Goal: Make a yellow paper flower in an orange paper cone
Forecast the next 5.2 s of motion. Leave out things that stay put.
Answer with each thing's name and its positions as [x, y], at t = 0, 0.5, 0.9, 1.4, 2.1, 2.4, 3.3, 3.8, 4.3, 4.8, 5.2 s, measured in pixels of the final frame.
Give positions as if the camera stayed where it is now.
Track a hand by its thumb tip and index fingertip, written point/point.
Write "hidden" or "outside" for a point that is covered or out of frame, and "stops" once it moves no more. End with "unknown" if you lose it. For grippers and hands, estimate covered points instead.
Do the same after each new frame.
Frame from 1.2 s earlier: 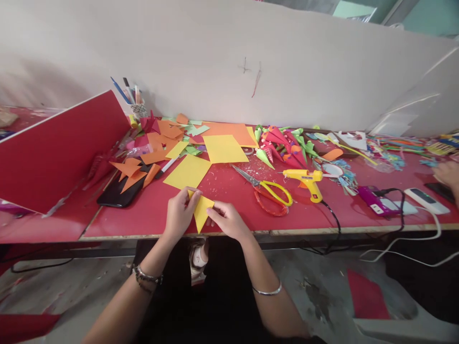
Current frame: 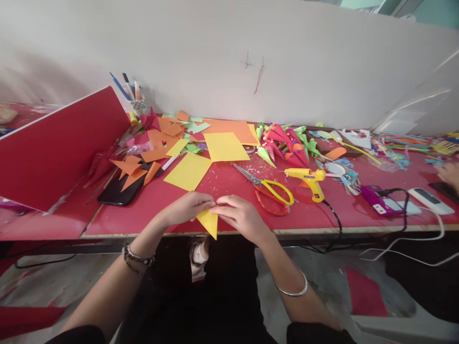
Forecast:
small folded yellow paper triangle: [209, 221] [212, 214] [217, 213] [216, 212] [217, 213] [217, 212] [217, 213] [217, 212] [217, 203] stops
left hand: [215, 205]/[208, 215] [218, 201]/[219, 207] [218, 235]/[225, 210] [218, 229]/[223, 209] [215, 212]/[217, 210] [216, 209]/[210, 213] [211, 206]/[214, 201] [213, 211]/[220, 204] [216, 219]/[220, 209] [216, 204]/[209, 210] [215, 201]/[210, 209]
right hand: [220, 214]/[208, 212] [224, 214]/[217, 215] [226, 216]/[222, 215] [225, 214]/[222, 213] [225, 211]/[224, 213] [225, 206]/[224, 210] [223, 205]/[225, 207] [228, 214]/[223, 210] [224, 210]/[224, 211] [226, 205]/[226, 209] [223, 203]/[226, 210]

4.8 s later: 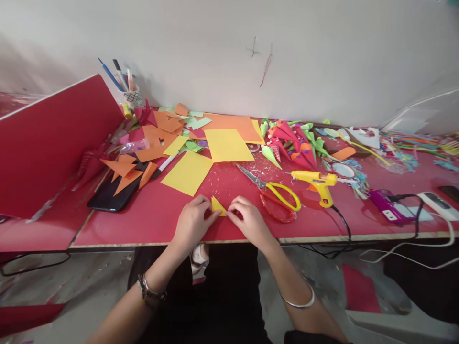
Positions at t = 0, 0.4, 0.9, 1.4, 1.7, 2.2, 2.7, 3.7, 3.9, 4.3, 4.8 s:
left hand: [218, 211]/[210, 216] [217, 207]/[211, 216] [216, 201]/[209, 211] [217, 205]/[218, 205] [216, 205]/[214, 208] [219, 239]/[226, 217] [211, 251]/[223, 219] [195, 244]/[216, 223] [205, 242]/[218, 220] [216, 256]/[232, 219] [209, 218]/[216, 195]
right hand: [229, 212]/[229, 216] [226, 209]/[228, 216] [226, 210]/[228, 216] [227, 210]/[228, 215] [227, 210]/[228, 215] [226, 210]/[228, 215] [227, 210]/[228, 214] [237, 212]/[235, 212] [239, 212]/[234, 212] [240, 212]/[234, 212] [232, 220]/[226, 215]

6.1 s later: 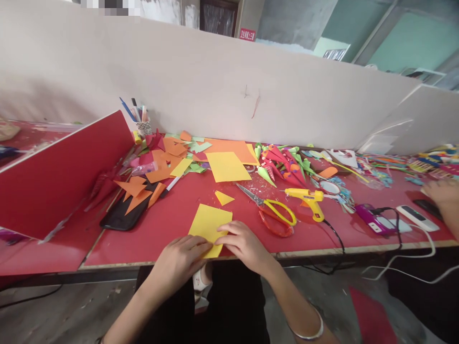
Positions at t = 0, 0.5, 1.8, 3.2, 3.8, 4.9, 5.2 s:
yellow paper sheet: [209, 229] [218, 232] [214, 228] [214, 227] [214, 223] [220, 221] [220, 220]
left hand: [204, 258]/[211, 246] [204, 247]/[211, 221] unknown
right hand: [222, 243]/[215, 246] [226, 232]/[229, 238] [216, 220]/[221, 223] [215, 219]/[220, 222] [217, 217]/[221, 221] [214, 253]/[206, 247] [214, 257]/[207, 248]

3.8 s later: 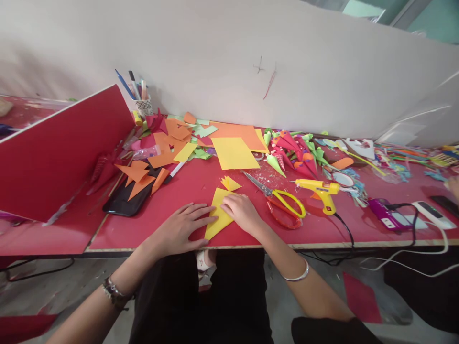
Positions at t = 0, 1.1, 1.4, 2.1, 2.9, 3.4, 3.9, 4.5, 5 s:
yellow paper sheet: [219, 212] [226, 210] [226, 209] [226, 211] [221, 221] [221, 221] [217, 232] [220, 226] [219, 222]
left hand: [207, 242]/[219, 218] [204, 239]/[218, 209] [204, 240]/[218, 210] [202, 239]/[218, 209] [220, 253]/[226, 230] [217, 246]/[224, 238] [205, 246]/[215, 239] [204, 241]/[211, 238] [206, 232]/[200, 232]
right hand: [222, 205]/[227, 210] [220, 243]/[212, 236] [220, 247]/[212, 237] [254, 216]/[247, 210] [238, 247]/[228, 230] [232, 248]/[228, 228] [232, 244]/[223, 243] [227, 237]/[223, 239] [224, 231]/[226, 230]

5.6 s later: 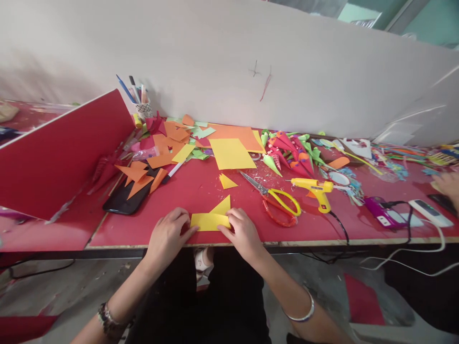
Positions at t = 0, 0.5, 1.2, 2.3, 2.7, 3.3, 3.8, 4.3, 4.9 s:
yellow paper sheet: [215, 217] [217, 215] [215, 217] [217, 216] [215, 220] [215, 222] [224, 221] [219, 221] [213, 216]
left hand: [195, 225]/[188, 229] [203, 234]/[212, 224] [188, 243]/[196, 233] [181, 238]/[191, 232] [183, 242]/[193, 230] [207, 227]/[213, 216] [221, 226]/[219, 207] [223, 225]/[221, 205] [220, 229]/[225, 212]
right hand: [222, 224]/[225, 227] [222, 224]/[223, 224] [225, 224]/[222, 213] [244, 237]/[236, 230] [218, 230]/[210, 212] [232, 214]/[224, 220] [234, 201]/[231, 199] [234, 207]/[229, 206] [236, 217]/[233, 203]

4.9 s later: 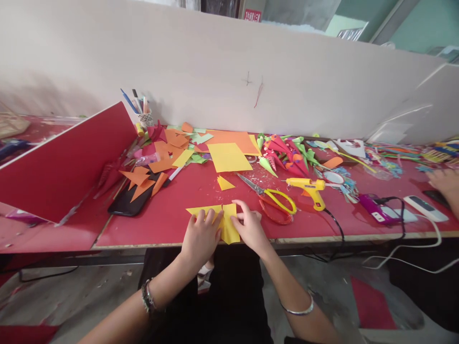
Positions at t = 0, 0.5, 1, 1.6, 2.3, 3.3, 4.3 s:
yellow paper sheet: [212, 216] [210, 214] [210, 213] [210, 211] [213, 211] [219, 224] [219, 214]
yellow paper strip: [230, 223] [231, 215] [233, 216] [229, 203] [170, 151] [173, 155] [173, 155]
left hand: [219, 228]/[224, 212] [220, 223]/[222, 207] [220, 222]/[222, 205] [229, 212]/[235, 212] [169, 156]/[161, 146] [206, 246]/[217, 223] [209, 225]/[206, 230]
right hand: [234, 216]/[231, 203] [234, 220]/[237, 203] [242, 223]/[237, 209] [236, 212]/[244, 193] [219, 222]/[225, 201] [233, 218]/[225, 220] [233, 218]/[231, 222]

